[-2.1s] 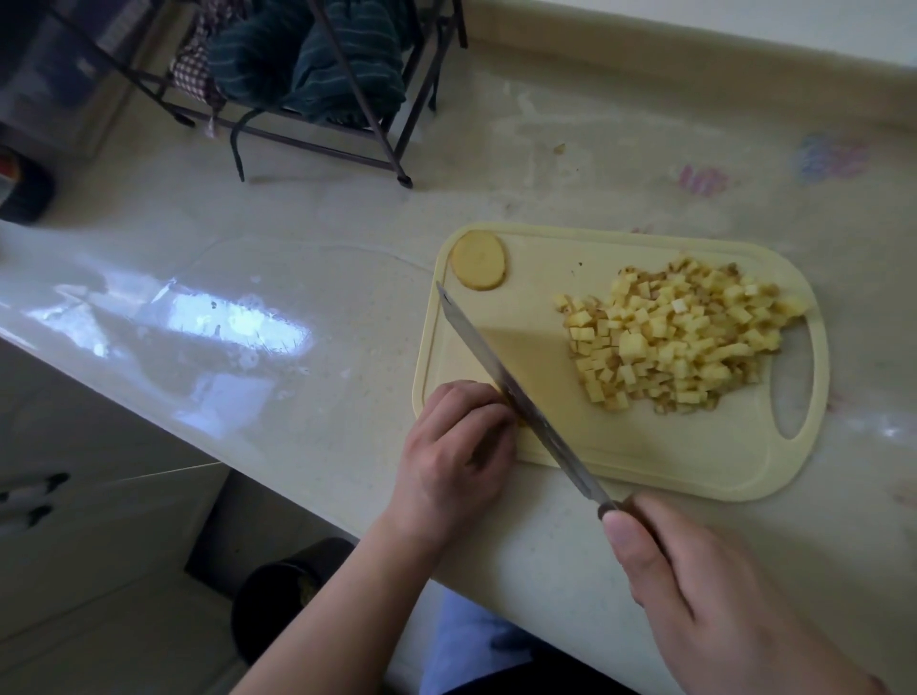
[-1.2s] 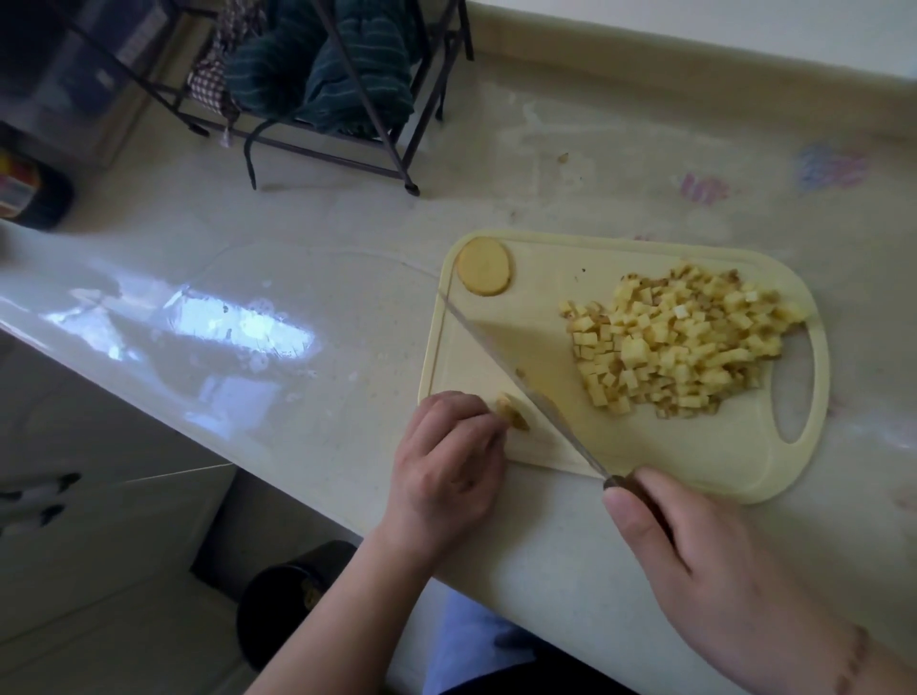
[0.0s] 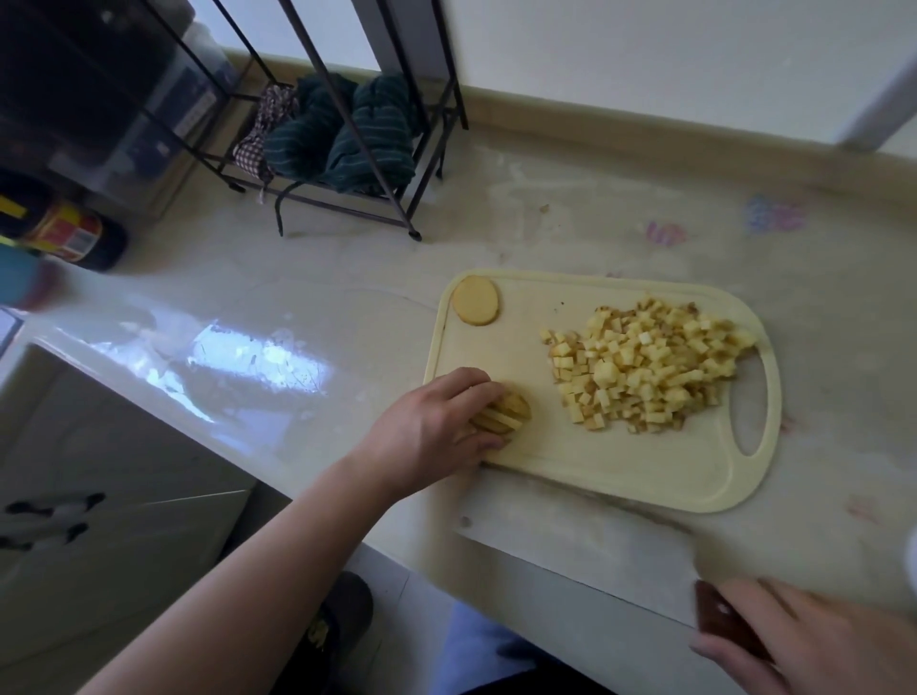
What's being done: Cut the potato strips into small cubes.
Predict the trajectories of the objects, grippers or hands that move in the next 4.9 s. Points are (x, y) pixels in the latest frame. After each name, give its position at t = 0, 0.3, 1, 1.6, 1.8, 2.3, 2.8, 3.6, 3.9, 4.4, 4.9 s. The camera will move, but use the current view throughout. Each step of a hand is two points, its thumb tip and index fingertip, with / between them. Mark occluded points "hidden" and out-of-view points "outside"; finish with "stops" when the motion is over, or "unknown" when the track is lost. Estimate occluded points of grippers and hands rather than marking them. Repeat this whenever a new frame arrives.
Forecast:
cleaver with wooden handle: (609, 552) (643, 511) (539, 408) (551, 405) (553, 402) (560, 428) (560, 427) (578, 427) (582, 427) (585, 431) (603, 431)
bunch of potato strips: (499, 414) (511, 404) (517, 402) (528, 409) (528, 408) (530, 406) (532, 408) (524, 407) stops
left hand: (498, 432)/(497, 385) (513, 431)/(503, 387) (518, 429)/(497, 380) (527, 427)/(514, 383) (528, 429)/(514, 383) (522, 409)/(523, 407) (524, 413)/(520, 410) (505, 407)/(490, 413) (512, 401)/(494, 409) (509, 414)/(502, 422) (508, 419)/(489, 423)
right hand: (683, 602)/(722, 585) (692, 534)/(690, 555) (564, 487)/(575, 534) (597, 486)/(604, 529) (596, 487)/(595, 516) (621, 549)/(611, 552) (618, 538)/(608, 546) (646, 542)/(627, 548) (653, 544)/(630, 548) (662, 554)/(630, 556) (661, 551)/(643, 584)

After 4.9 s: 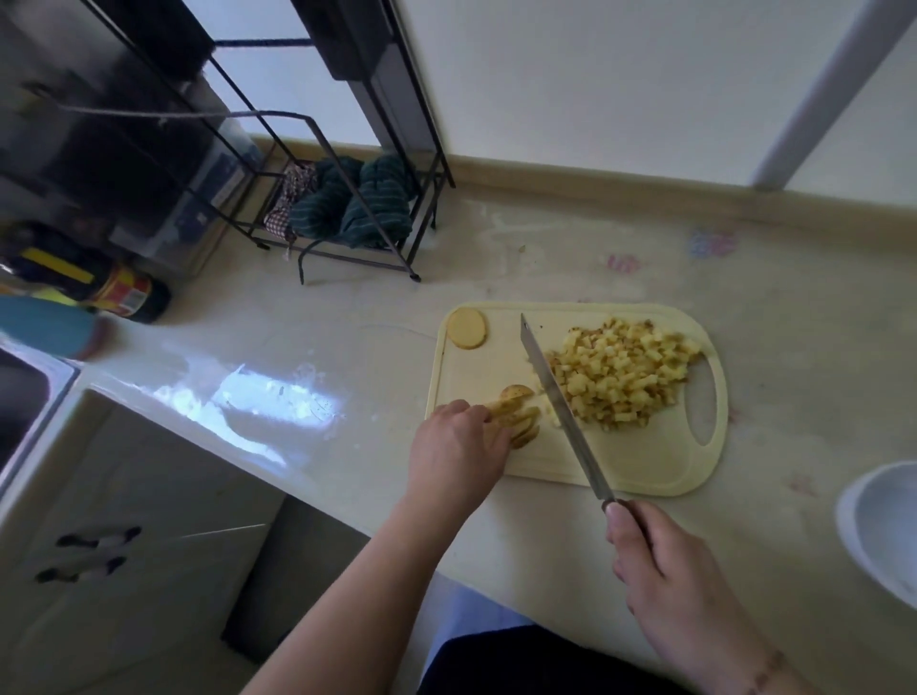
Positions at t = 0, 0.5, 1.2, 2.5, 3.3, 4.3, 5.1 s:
cleaver with wooden handle: (570, 424) (567, 435) (530, 431) (538, 424) (541, 427) (543, 426) (527, 423)
left hand: (501, 426)/(486, 431) (524, 456)/(520, 420) (513, 445)/(514, 392) (500, 430)/(503, 434) (503, 409)/(504, 416) (513, 415)/(519, 407) (509, 430)/(508, 391)
right hand: (616, 512)/(611, 547) (597, 518)/(603, 565) (557, 509)/(564, 550) (563, 503)/(556, 539) (566, 502)/(560, 538) (570, 499)/(563, 540) (539, 496)/(537, 538)

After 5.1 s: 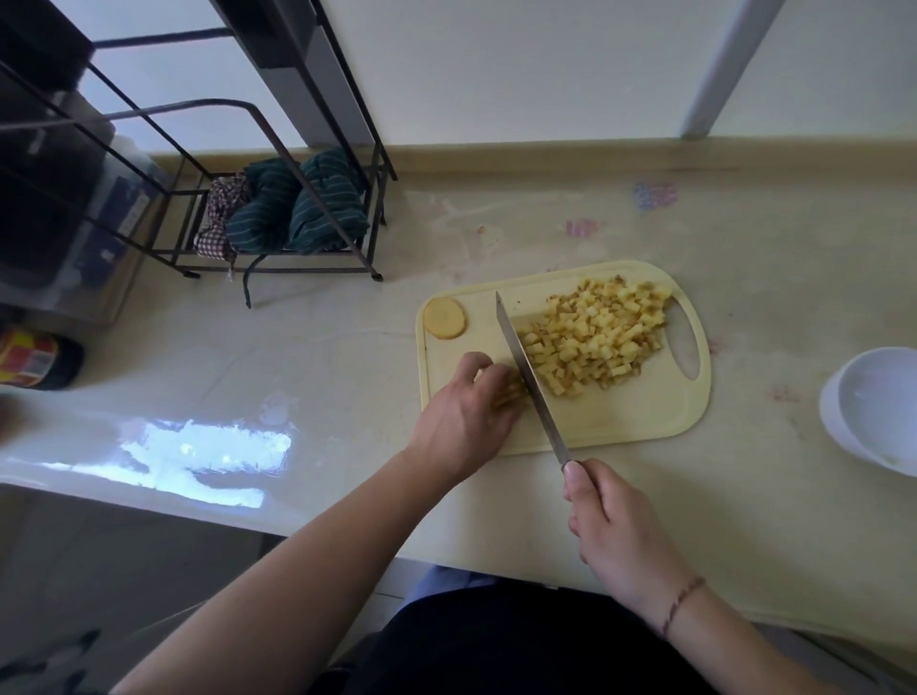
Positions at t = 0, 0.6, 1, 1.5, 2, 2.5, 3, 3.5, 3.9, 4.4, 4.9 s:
cleaver with wooden handle: (537, 396) (541, 395) (539, 405) (522, 386) (525, 380) (523, 394) (526, 376) (520, 400) (503, 372) (506, 390) (502, 395)
left hand: (510, 411)/(501, 373) (508, 399)/(508, 386) (506, 397)/(504, 391) (508, 394)/(512, 386) (503, 398)/(495, 388) (502, 395)/(499, 385) (502, 401)/(492, 389) (496, 399)/(493, 392) (498, 401)/(494, 392) (488, 403)/(483, 395) (486, 402)/(487, 393)
right hand: (569, 463)/(573, 505) (581, 465)/(581, 503) (581, 485)/(584, 519) (558, 456)/(562, 488) (564, 451)/(566, 486) (559, 465)/(559, 498) (566, 451)/(561, 483) (559, 476)/(563, 511) (539, 442)/(547, 476) (548, 460)/(556, 499) (537, 464)/(547, 500)

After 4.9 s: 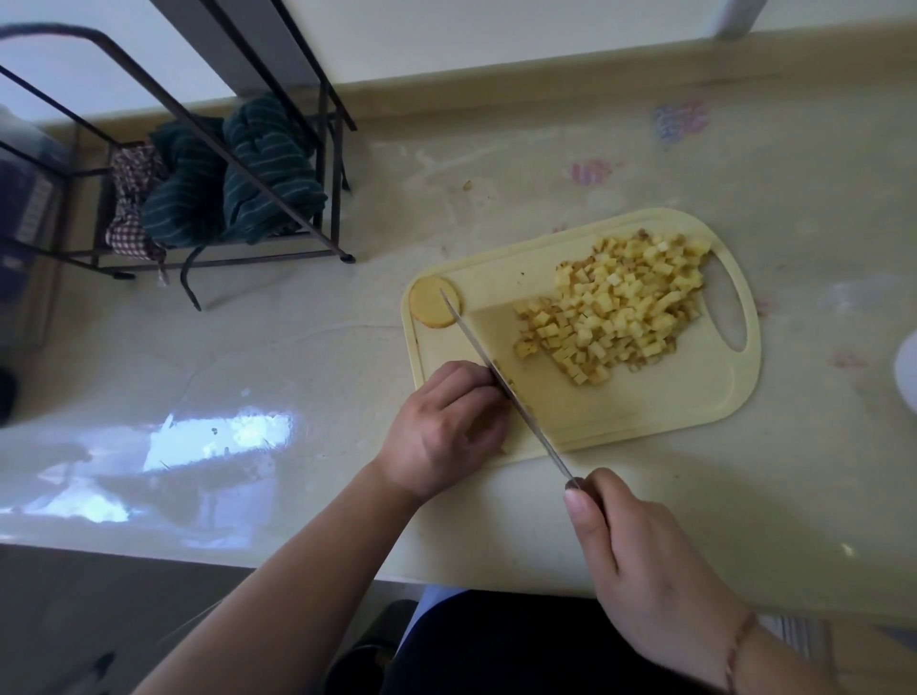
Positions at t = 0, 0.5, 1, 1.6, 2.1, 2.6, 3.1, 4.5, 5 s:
cleaver with wooden handle: (520, 406) (543, 389) (528, 419) (523, 426) (521, 411) (586, 357) (620, 381) (595, 401) (622, 379)
bunch of potato strips: (507, 394) (501, 397) (503, 407) (512, 410) (500, 412) (544, 363) (609, 359) hidden hidden
round potato slice: (434, 301) (454, 293) (456, 293) (456, 293) (456, 293) (456, 293) (456, 293) hidden (461, 293)
left hand: (496, 399)/(496, 388) (495, 402)/(490, 398) (492, 403)/(486, 403) (489, 400)/(489, 397) (495, 413)/(487, 399) (521, 345)/(520, 342) (537, 378)/(534, 383) (497, 255)/(519, 242) (457, 329)/(478, 261)
right hand: (576, 500)/(588, 532) (611, 483)/(607, 507) (607, 522)/(612, 539) (585, 508)/(604, 542) (607, 479)/(623, 514) (671, 409)/(679, 454) (699, 439)/(692, 403) (679, 455)/(696, 413) (716, 435)/(706, 497)

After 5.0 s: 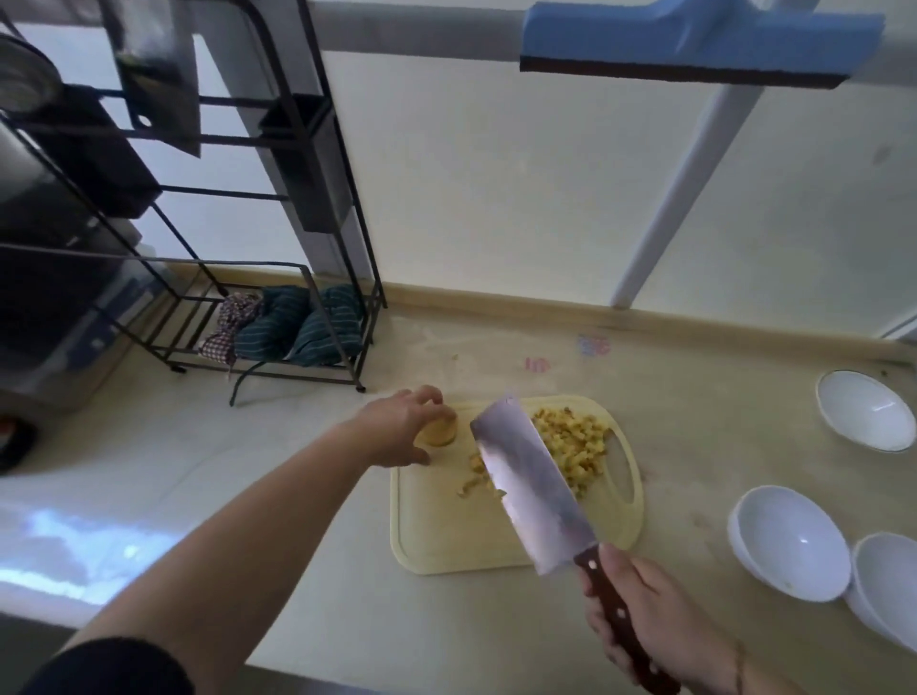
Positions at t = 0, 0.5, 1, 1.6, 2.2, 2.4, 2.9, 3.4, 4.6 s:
cleaver with wooden handle: (539, 499) (486, 500) (509, 475) (485, 507) (452, 513) (450, 518) (445, 493) (449, 515) (433, 506)
round potato slice: (437, 428) (413, 448) (427, 477) (445, 514) (447, 516) (447, 515) (447, 512) (436, 492) (434, 498)
left hand: (430, 454)/(453, 408) (431, 456)/(410, 418) (469, 456)/(438, 434) (447, 535)/(453, 486) (440, 527)/(441, 516) (439, 522)/(443, 512) (441, 521)/(442, 515) (433, 522)/(436, 514) (434, 524)/(435, 521)
right hand: (594, 543)/(590, 595) (518, 556)/(508, 604) (543, 547)/(534, 585) (520, 578)/(510, 609) (489, 585)/(501, 613) (485, 594)/(497, 622) (477, 551)/(488, 584) (483, 583)/(495, 619) (467, 574)/(480, 602)

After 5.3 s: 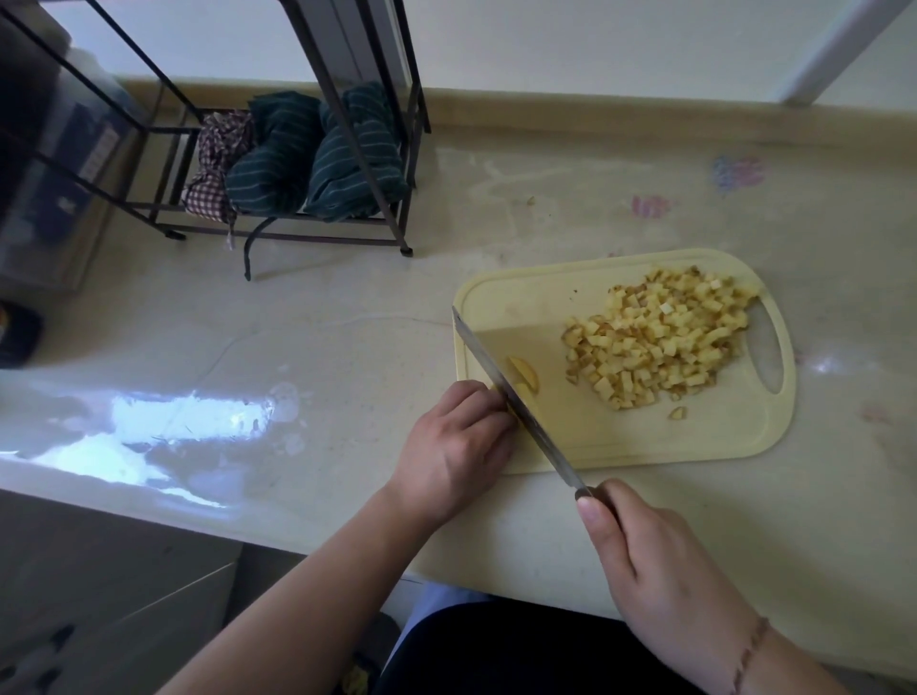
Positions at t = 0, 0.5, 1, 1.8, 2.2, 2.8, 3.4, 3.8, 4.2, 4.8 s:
cleaver with wooden handle: (527, 417) (528, 394) (508, 412) (512, 451) (522, 472) (556, 431) (592, 388) (563, 392) (558, 409) (549, 379)
round potato slice: (513, 394) (509, 405) (525, 402) (531, 417) (537, 405) (551, 407) (522, 385) (525, 385) (530, 395) (533, 395)
left hand: (505, 420)/(505, 417) (493, 423)/(496, 420) (498, 423)/(501, 420) (486, 439)/(483, 436) (527, 404)/(521, 397) (529, 428)/(570, 412) (525, 398)/(509, 357) (516, 394)/(509, 371) (512, 392)/(511, 379) (515, 392)/(520, 380)
right hand: (591, 511)/(605, 541) (584, 474)/(597, 512) (566, 500)/(577, 525) (568, 527)/(570, 493) (587, 566)/(571, 490) unknown

